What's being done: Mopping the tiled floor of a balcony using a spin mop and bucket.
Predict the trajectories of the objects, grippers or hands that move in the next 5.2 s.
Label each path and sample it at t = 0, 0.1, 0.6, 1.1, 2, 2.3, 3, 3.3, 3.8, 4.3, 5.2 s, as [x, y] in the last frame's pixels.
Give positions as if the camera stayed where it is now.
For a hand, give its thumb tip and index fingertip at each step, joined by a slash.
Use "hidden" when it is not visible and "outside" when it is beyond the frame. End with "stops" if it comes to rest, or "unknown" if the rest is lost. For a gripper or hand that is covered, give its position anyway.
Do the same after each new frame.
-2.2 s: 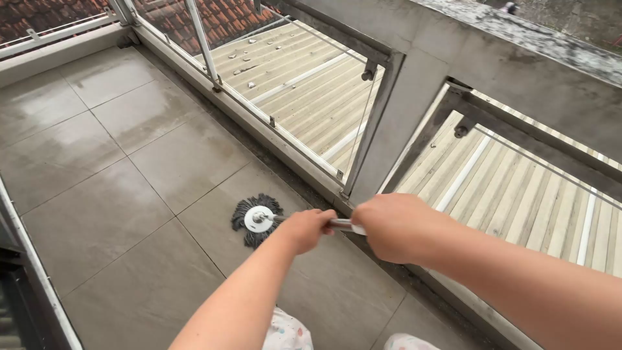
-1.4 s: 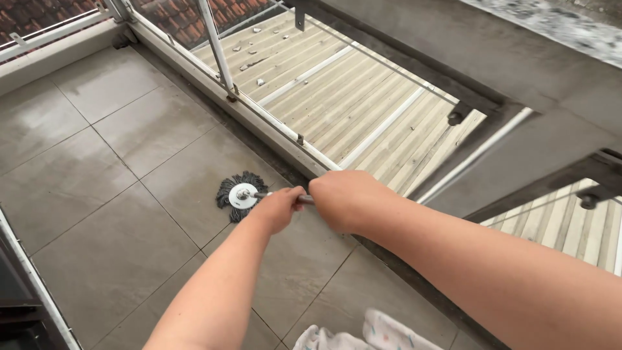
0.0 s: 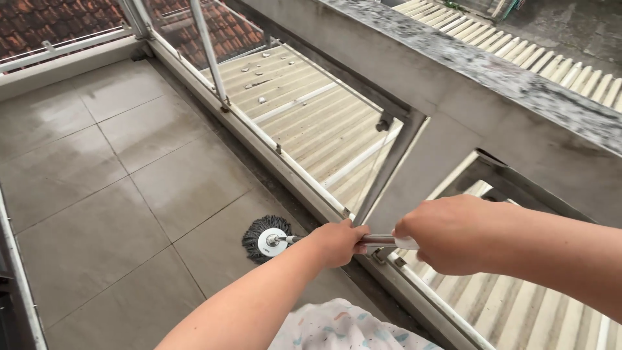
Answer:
spin mop with grey strands and metal handle: [274, 241] [279, 245] [264, 225] [222, 184] [183, 156] [188, 176] [211, 231] [193, 213] [158, 187] [118, 159] [101, 121]
left hand: [362, 247]/[365, 239] [351, 247]/[360, 243] [321, 236]/[333, 229] [281, 204]/[290, 198] [250, 188]/[250, 183] [270, 193]/[262, 195] [283, 238]/[277, 241] [262, 223]/[257, 225] [223, 202]/[217, 205] [183, 185]/[180, 187] [153, 141]/[158, 139]
right hand: [426, 260]/[404, 242] [423, 259]/[408, 244] [390, 240]/[372, 241] [319, 195]/[309, 197] [256, 177]/[254, 182] [284, 175]/[271, 182] [314, 237]/[313, 234] [288, 228]/[290, 231] [238, 192]/[239, 198] [184, 176]/[183, 180] [151, 124]/[149, 126]

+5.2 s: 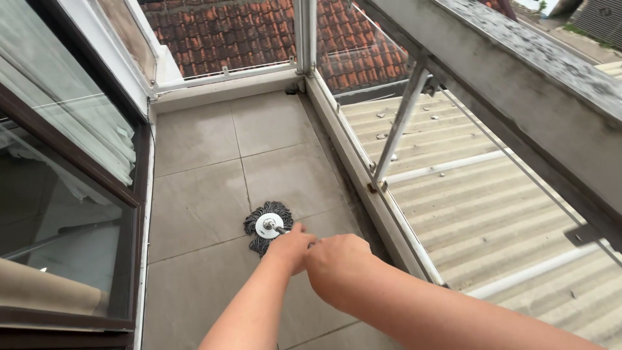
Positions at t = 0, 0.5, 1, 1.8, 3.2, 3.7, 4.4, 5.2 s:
spin mop with grey strands and metal handle: [270, 226] [263, 190] [246, 156] [232, 153] [221, 81] [206, 72] [220, 75] [252, 80]
left hand: [311, 254]/[314, 245] [297, 211]/[296, 214] [279, 184]/[278, 187] [268, 176]/[268, 182] [251, 106]/[251, 111] [236, 93]/[237, 99] [272, 104]/[268, 104] [298, 116]/[296, 113]
right hand: [339, 283]/[330, 273] [320, 221]/[314, 217] [290, 183]/[287, 182] [277, 163]/[275, 169] [264, 87]/[260, 91] [237, 70]/[236, 75] [280, 70]/[280, 74] [290, 68]/[292, 74]

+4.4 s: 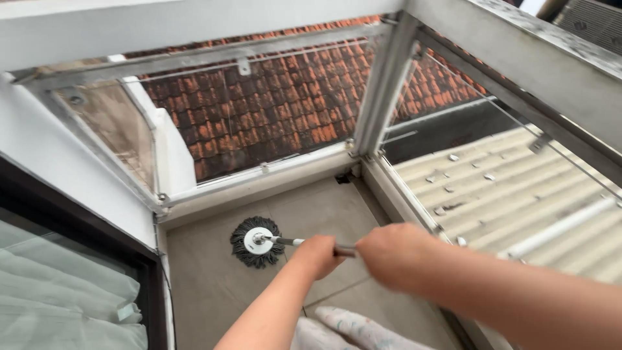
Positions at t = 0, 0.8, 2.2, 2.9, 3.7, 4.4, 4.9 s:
spin mop with grey strands and metal handle: [260, 239] [336, 284] [316, 191] [370, 292] [357, 222] [341, 174] [352, 219]
left hand: [343, 259]/[333, 254] [411, 314]/[402, 304] [364, 273]/[358, 262] outside [419, 283]/[413, 274] [370, 245]/[369, 239] [436, 337]/[430, 325]
right hand: [389, 265]/[383, 263] outside [400, 307]/[384, 284] outside [484, 323]/[472, 293] [403, 281]/[391, 256] outside

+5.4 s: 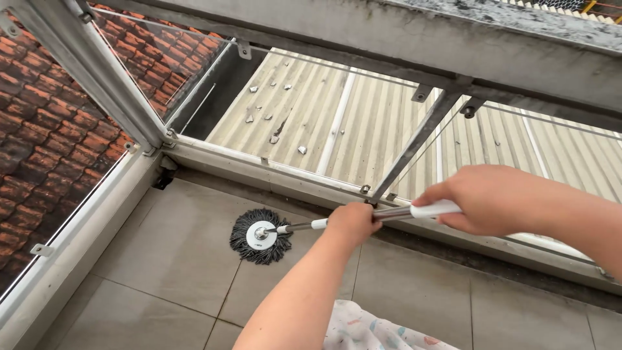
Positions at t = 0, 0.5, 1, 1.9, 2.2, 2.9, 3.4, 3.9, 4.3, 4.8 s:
spin mop with grey strands and metal handle: [263, 234] [222, 213] [185, 205] [233, 233] [235, 231] [199, 224] [175, 223] [221, 236] [247, 242] [203, 220]
left hand: [379, 226]/[367, 223] [325, 218]/[315, 214] [274, 216]/[268, 213] [349, 231]/[338, 224] [327, 220]/[330, 218] [278, 229]/[286, 223] [268, 243]/[267, 236] [322, 234]/[330, 233] [337, 249]/[345, 243] [280, 234]/[290, 229]
right hand: [448, 223]/[421, 207] [365, 215]/[345, 200] [305, 212]/[287, 201] [403, 227]/[378, 211] [389, 216]/[367, 201] [334, 233]/[313, 219] [312, 257]/[293, 243] [401, 242]/[373, 223] [412, 256]/[391, 239] [333, 246]/[317, 230]

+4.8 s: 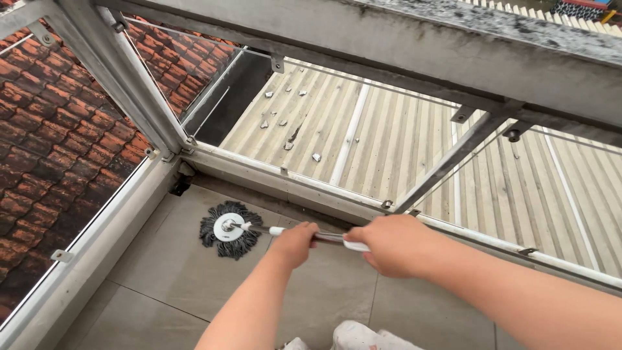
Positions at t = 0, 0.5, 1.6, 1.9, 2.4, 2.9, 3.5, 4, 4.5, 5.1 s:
spin mop with grey strands and metal handle: [231, 227] [205, 210] [302, 264] [295, 260] [264, 243] [222, 213] [230, 199] [245, 213] [257, 222] [192, 289]
left hand: [304, 242]/[314, 237] [271, 238]/[273, 229] [411, 272]/[423, 270] [380, 264]/[398, 259] [325, 239]/[341, 232] [290, 222]/[291, 213] [274, 174]/[267, 174] [264, 163]/[257, 172] [260, 183]/[256, 188] [215, 243]/[211, 245]
right hand: [370, 260]/[351, 242] [320, 248]/[290, 237] [544, 295]/[505, 270] [504, 282]/[463, 260] [418, 239]/[383, 227] [340, 212]/[308, 210] [296, 154]/[278, 154] [290, 136]/[261, 141] [279, 135]/[268, 158] [236, 192]/[230, 211]

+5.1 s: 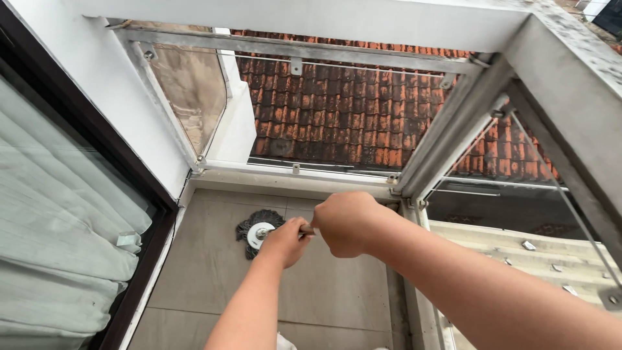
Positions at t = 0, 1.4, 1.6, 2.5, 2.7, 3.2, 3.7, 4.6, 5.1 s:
spin mop with grey strands and metal handle: [262, 235] [185, 204] [187, 206] [170, 217] [164, 221] [134, 256] [64, 327] outside outside
left hand: [310, 237]/[308, 234] [157, 196]/[154, 197] [117, 199]/[122, 225] [63, 231]/[69, 262] [54, 255]/[67, 281] outside outside unknown
right hand: [350, 236]/[332, 239] [181, 187]/[163, 185] [180, 243]/[164, 220] [139, 255]/[156, 247] [150, 260]/[155, 253] [122, 317]/[130, 305] outside outside outside

